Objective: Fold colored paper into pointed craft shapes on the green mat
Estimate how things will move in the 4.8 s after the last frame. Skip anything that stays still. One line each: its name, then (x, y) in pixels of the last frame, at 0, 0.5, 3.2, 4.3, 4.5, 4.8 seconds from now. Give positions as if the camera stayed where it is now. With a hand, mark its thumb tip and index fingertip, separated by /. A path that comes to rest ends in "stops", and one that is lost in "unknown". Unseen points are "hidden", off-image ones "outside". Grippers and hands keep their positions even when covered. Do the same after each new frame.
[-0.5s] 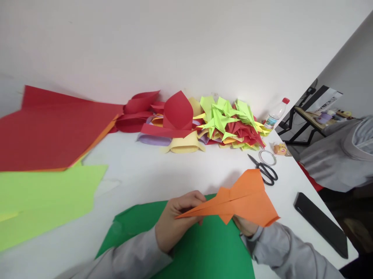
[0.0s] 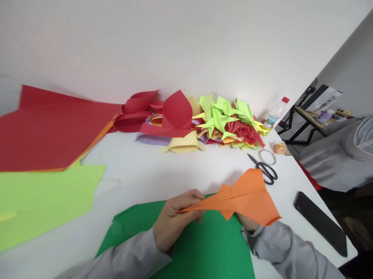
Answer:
orange paper airplane: (238, 200) (242, 189) (241, 194) (247, 177) (246, 176) (243, 179)
left hand: (206, 208)/(202, 223) (202, 199)/(201, 202) (204, 203)/(207, 208) (193, 195)/(200, 195) (199, 198)/(202, 198) (198, 192)/(202, 194)

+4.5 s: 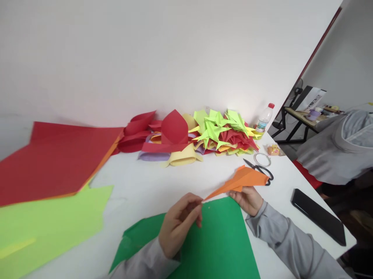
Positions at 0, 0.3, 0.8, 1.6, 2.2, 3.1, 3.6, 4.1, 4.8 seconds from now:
orange paper airplane: (241, 180) (239, 183) (238, 175) (239, 177) (225, 183) (202, 182) stops
left hand: (199, 204)/(202, 204) (197, 199)/(202, 200) (204, 200)/(203, 207) (205, 203)/(203, 209) (200, 199)/(200, 216) (202, 209)/(199, 219) (202, 209)/(196, 218) stops
right hand: (234, 188)/(235, 181) (234, 192)/(234, 181) (242, 182)/(239, 181) (240, 185)/(237, 183) (218, 198)/(219, 187) (200, 201)/(197, 192) stops

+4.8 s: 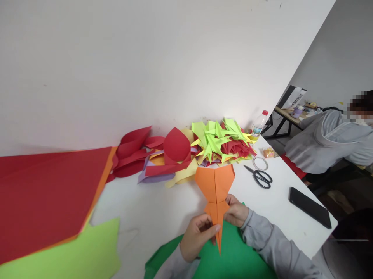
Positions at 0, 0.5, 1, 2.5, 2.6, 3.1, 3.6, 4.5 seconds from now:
orange paper airplane: (216, 198) (217, 198) (217, 198) (218, 196) (218, 196) (218, 195) (218, 195) (223, 188)
left hand: (223, 227)/(214, 232) (222, 225)/(215, 230) (223, 227)/(215, 230) (225, 230)/(216, 230) (225, 230)/(216, 230) (225, 230)/(217, 230) (226, 229)/(217, 231) (226, 234)/(215, 238)
right hand: (218, 219)/(213, 207) (217, 215)/(215, 211) (218, 214)/(215, 211) (219, 211)/(214, 207) (219, 211)/(214, 207) (219, 211)/(215, 208) (220, 211)/(215, 207) (222, 204)/(218, 197)

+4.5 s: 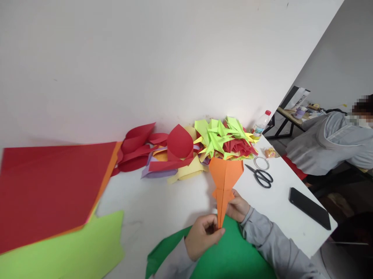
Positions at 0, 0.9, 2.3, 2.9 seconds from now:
orange paper airplane: (224, 185) (236, 186) (237, 186) (234, 183)
left hand: (226, 230)/(215, 234) (214, 212)/(210, 208) (212, 209)/(212, 215) (213, 210)/(211, 217)
right hand: (223, 200)/(219, 194) (226, 196)/(222, 187) (228, 191)/(224, 185) (226, 193)/(224, 186)

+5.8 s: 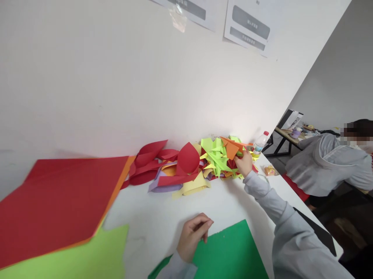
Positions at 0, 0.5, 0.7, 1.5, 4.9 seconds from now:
right hand: (237, 156)/(239, 151) (231, 180)/(232, 183) (229, 172)/(231, 174) (226, 181)/(228, 183) (229, 204)/(223, 213)

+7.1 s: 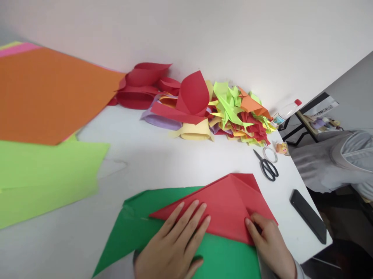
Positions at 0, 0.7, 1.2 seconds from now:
right hand: (246, 218)/(251, 233) (227, 181)/(233, 183) (234, 187)/(228, 178)

